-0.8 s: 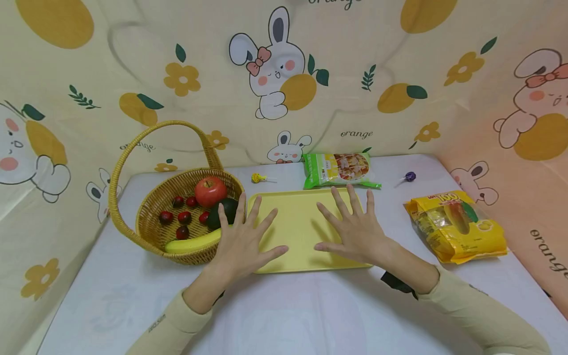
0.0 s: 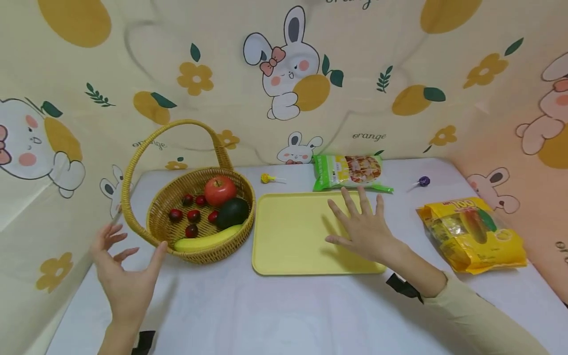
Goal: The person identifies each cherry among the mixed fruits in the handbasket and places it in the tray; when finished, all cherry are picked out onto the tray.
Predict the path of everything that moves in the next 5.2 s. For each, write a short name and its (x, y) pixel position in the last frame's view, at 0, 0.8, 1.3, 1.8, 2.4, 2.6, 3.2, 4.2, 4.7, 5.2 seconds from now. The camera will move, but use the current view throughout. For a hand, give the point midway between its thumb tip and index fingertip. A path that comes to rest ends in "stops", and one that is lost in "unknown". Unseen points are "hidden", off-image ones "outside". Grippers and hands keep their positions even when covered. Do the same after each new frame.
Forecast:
dark red cherry: (192, 231) (192, 231) (192, 231) (192, 231) (188, 232) (189, 231) (188, 199) (267, 201) stops
left hand: (149, 231) (171, 244) stops
right hand: (333, 219) (293, 203) (207, 196) (180, 219) (187, 231) (190, 232) (194, 203) (270, 206) (243, 177) (171, 207)

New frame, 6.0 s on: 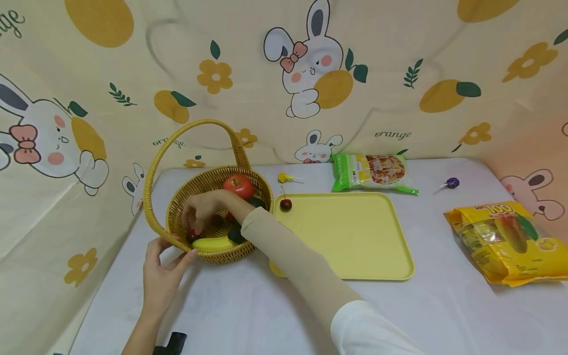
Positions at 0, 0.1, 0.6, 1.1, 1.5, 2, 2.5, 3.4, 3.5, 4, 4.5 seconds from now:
red cherry: (193, 234) (191, 235) (190, 216) (285, 182) (300, 196) (301, 201) stops
red cherry: (216, 216) (216, 216) (216, 216) (216, 216) (216, 216) (216, 216) (216, 216) (209, 226) (208, 226) (233, 178) (327, 193)
right hand: (196, 231) (196, 235) (196, 220) (285, 185) (303, 199) (302, 203) (229, 196) (214, 231) (216, 233) (238, 183) (331, 195)

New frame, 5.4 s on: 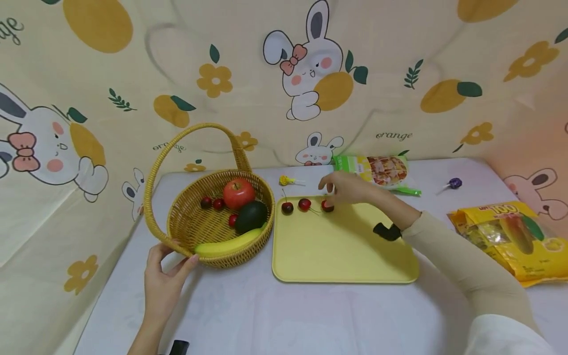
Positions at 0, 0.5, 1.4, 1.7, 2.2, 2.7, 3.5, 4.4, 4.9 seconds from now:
red cherry: (233, 221) (233, 221) (222, 230) (218, 234) (275, 189) (347, 201) stops
red cherry: (207, 203) (207, 203) (207, 203) (207, 203) (207, 203) (207, 203) (207, 203) (207, 203) (198, 217)
right hand: (326, 195) (222, 201) (226, 239) (225, 239) (276, 194) (347, 201) (339, 184) (194, 197) (197, 210)

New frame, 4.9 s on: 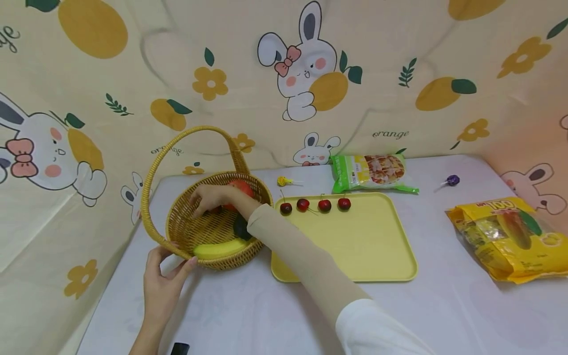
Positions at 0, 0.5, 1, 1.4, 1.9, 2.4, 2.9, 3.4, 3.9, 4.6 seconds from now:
red cherry: (196, 219) (187, 234) (212, 199) (287, 209) (291, 227) stops
red cherry: (214, 209) (214, 209) (214, 209) (214, 209) (214, 209) (214, 209) (214, 209) (215, 229) (216, 213) (323, 216)
right hand: (196, 212) (195, 247) (214, 205) (289, 212) (294, 230) (261, 199) (192, 216) (214, 240) (212, 223) (322, 220)

